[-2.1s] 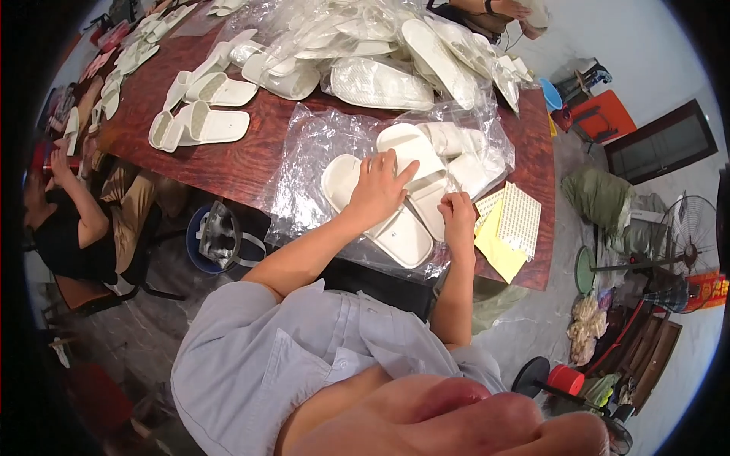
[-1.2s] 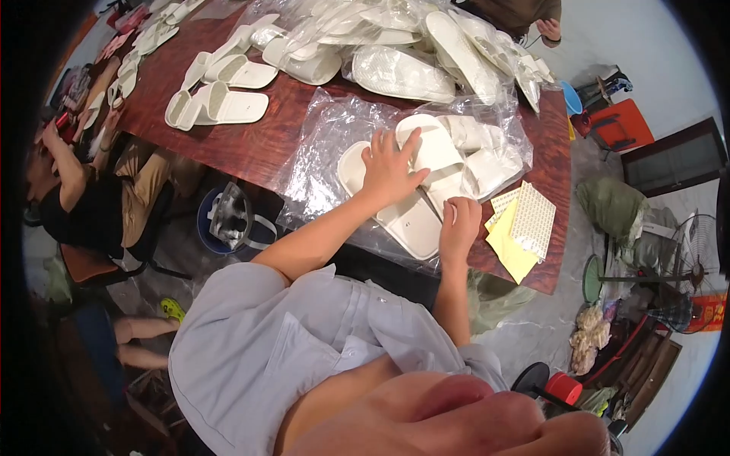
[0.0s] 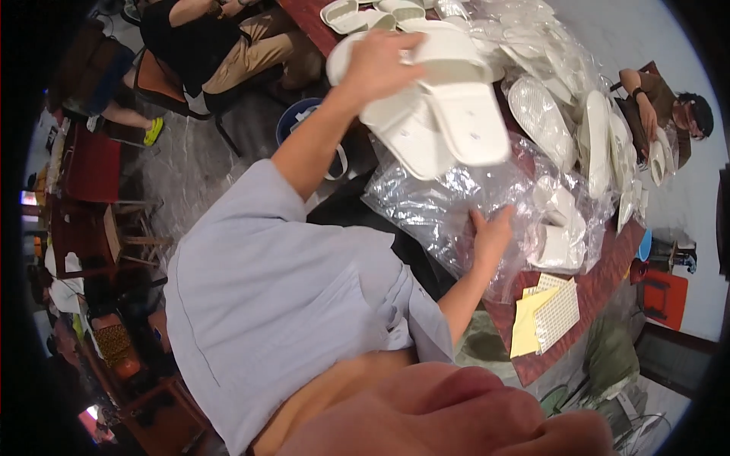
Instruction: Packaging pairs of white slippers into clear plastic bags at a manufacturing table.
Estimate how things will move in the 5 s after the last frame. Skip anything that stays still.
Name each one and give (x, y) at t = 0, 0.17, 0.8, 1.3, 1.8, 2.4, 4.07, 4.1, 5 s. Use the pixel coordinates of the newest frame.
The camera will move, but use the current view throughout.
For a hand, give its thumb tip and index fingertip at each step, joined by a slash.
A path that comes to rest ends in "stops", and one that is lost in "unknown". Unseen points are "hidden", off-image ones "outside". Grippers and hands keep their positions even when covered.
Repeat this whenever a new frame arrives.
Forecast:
pair of white slippers: (424, 97) (370, 58) (403, 33) stops
pair of white slippers: (558, 225) (558, 225) (558, 225) (558, 225) (543, 217) (630, 257) (472, 203) (471, 205) (465, 199)
clear plastic bag: (567, 222) (567, 222) (567, 222) (567, 222) (548, 218) (635, 253) (480, 209) stops
left hand: (422, 72)/(424, 40) (359, 32)/(353, 11) (488, 102)/(510, 87) (495, 221)/(517, 219) (470, 234)/(502, 235) (492, 258)/(522, 241) (474, 143)/(480, 132) (473, 142)/(478, 130) (473, 120)/(474, 117)
right hand: (475, 214)/(510, 207) (475, 221)/(511, 213) (469, 223)/(501, 223) (481, 235)/(485, 233) (537, 212)/(559, 213) (648, 262)/(649, 256) (518, 260)/(530, 253) (517, 262)/(530, 256) (552, 275)/(550, 278)

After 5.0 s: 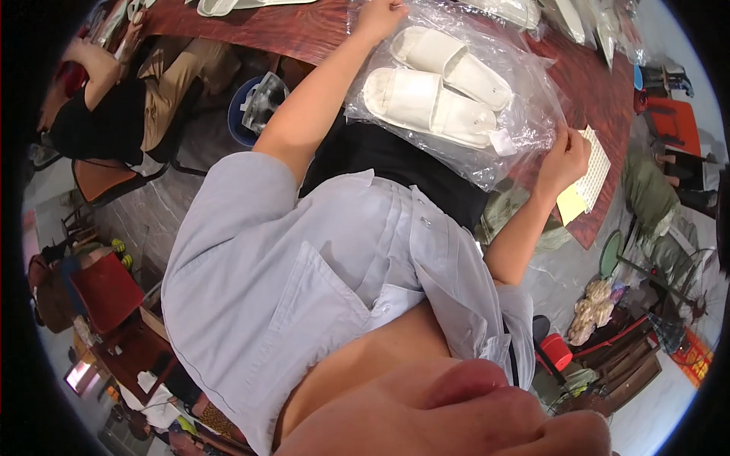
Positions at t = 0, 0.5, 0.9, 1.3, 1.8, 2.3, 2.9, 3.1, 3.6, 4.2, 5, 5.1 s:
pair of white slippers: (439, 89) (448, 84) (430, 91) (426, 90) (434, 96) (490, 102) (480, 103) (480, 102) (489, 106) (488, 106) (556, 146) (569, 156)
clear plastic bag: (459, 96) (471, 91) (448, 91) (449, 85) (450, 87) (451, 88) (463, 88) (448, 83) (482, 92) (447, 89) (454, 89) (461, 88)
left hand: (402, 12)/(401, 9) (411, 6)/outside (392, 11)/(386, 6) (390, 13)/(385, 8) (395, 15)/(392, 12) (406, 17)/(400, 9) (375, 84)/(392, 48) (350, 64)/(366, 36) (437, 77)/(481, 38) (457, 95)/(465, 65) (460, 105)/(471, 78) (460, 105)/(470, 79)
right hand: (566, 127)/(565, 131) (586, 141)/(558, 124) (483, 136)/(470, 105) (451, 115)/(426, 95) (440, 100)/(429, 88) (492, 116)/(486, 98) (482, 101)/(483, 81) (478, 104)/(475, 84) (488, 106)/(485, 85) (484, 112)/(482, 103) (558, 158)/(561, 139) (572, 166)/(576, 146)

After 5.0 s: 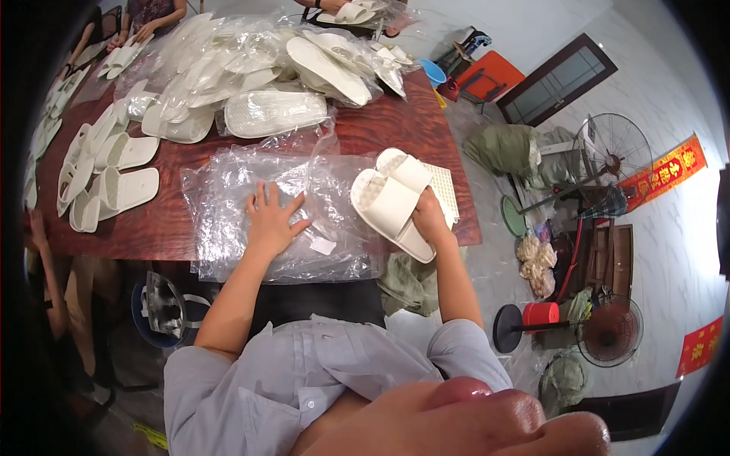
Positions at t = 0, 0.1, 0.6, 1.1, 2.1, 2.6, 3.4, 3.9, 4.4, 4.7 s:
pair of white slippers: (399, 199) (414, 198) (530, 159) (327, 229) (316, 198) (317, 206) (327, 207) (320, 206) (212, 223) (116, 228)
clear plastic bag: (294, 217) (298, 212) (293, 211) (277, 221) stops
left hand: (307, 224)/(304, 196) (307, 224)/(304, 197) (311, 220)/(305, 196) (307, 216)/(304, 190) (299, 207)/(295, 183) (261, 179)/(261, 162) (319, 195)/(306, 158) (317, 190)/(315, 164) (207, 184)/(195, 159) (106, 198)/(94, 185)
right hand: (407, 207)/(398, 192) (421, 204)/(414, 187) (534, 168)/(532, 160) (311, 221)/(294, 191) (319, 199)/(312, 188) (316, 205)/(313, 195) (360, 213)/(360, 206) (360, 215)/(361, 206) (343, 215)/(348, 199) (346, 215)/(351, 199)

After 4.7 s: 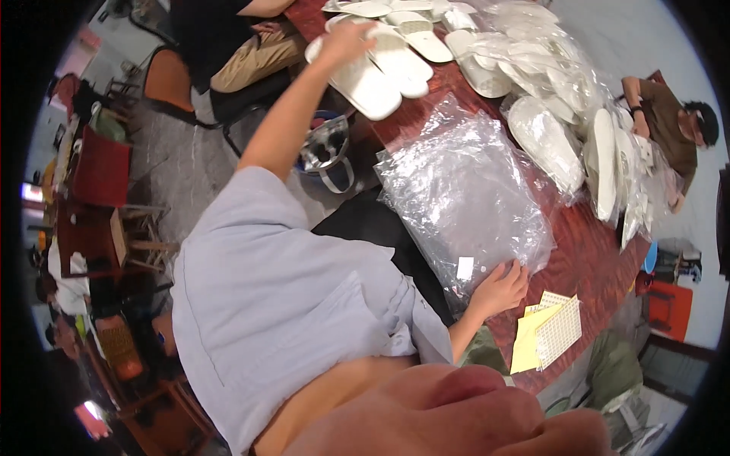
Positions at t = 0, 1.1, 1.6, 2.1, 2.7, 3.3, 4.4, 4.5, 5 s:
pair of white slippers: (371, 66) (408, 59) stops
pair of white slippers: (608, 162) (608, 162) (608, 153) (622, 210) (487, 219) (482, 214) (473, 221) (475, 217) (476, 211)
clear plastic bag: (610, 166) (610, 166) (609, 160) (621, 212) (477, 217) (474, 213) (469, 219) (471, 216) (476, 205)
left hand: (375, 43)/(374, 25) (494, 260)/(517, 253) (497, 266)/(520, 268) (502, 259)/(520, 263) (480, 269)/(494, 264) (418, 342)/(444, 352) (459, 158)/(472, 149) (457, 156)/(474, 148) (451, 163)/(474, 154)
right hand: (504, 267)/(519, 263) (517, 266)/(527, 260) (604, 194)/(617, 185) (670, 234)/(671, 226) (543, 227)/(540, 221) (542, 222)/(540, 219) (506, 271)/(511, 255) (508, 270)/(510, 258) (479, 232)/(487, 215)

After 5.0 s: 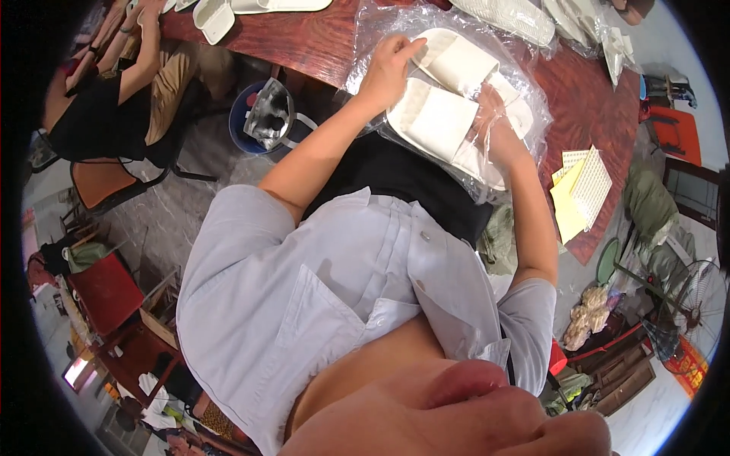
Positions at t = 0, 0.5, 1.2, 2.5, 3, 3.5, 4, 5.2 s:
pair of white slippers: (456, 100) (503, 134) (508, 146) (396, 138) (502, 113) (498, 121) (498, 121) (506, 131)
clear plastic bag: (456, 97) (456, 104) (506, 127) (514, 125) (470, 132) stops
left hand: (405, 64)/(425, 45) (406, 63)/(421, 48) (502, 116)/(526, 101) (486, 93)/(495, 67) (443, 36)/(455, 37) (437, 46)/(448, 42) (438, 51)/(448, 47) (496, 118)/(523, 78)
right hand: (469, 120)/(469, 99) (514, 160)/(514, 155) (509, 156)/(508, 151) (448, 147)/(434, 132) (497, 123)/(502, 122) (565, 185)/(565, 174) (550, 179)/(549, 170) (535, 173)/(536, 166)

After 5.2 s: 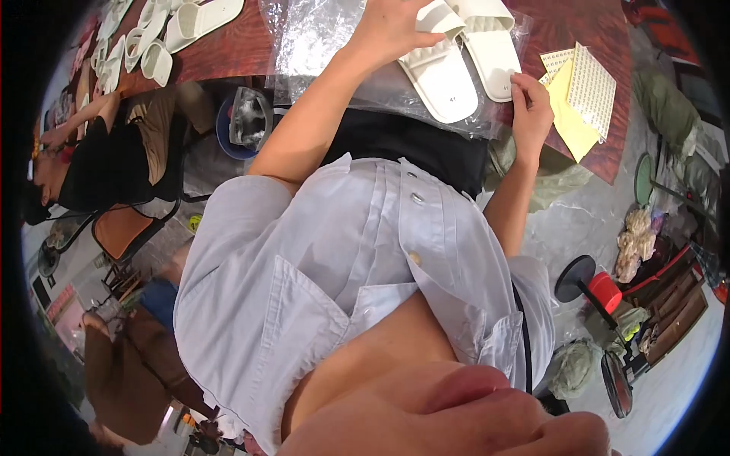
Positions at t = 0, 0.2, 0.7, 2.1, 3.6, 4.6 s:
pair of white slippers: (459, 48) (459, 46) (454, 45) (442, 19) outside (180, 18)
left hand: (443, 39)/outside (442, 37)/outside (470, 40)/outside (465, 10)/outside outside outside
right hand: (519, 87)/(518, 80) (516, 89)/(517, 81) (512, 92)/(515, 85) (500, 66)/(509, 56) (495, 66)/(494, 52) (492, 68)/(494, 53)

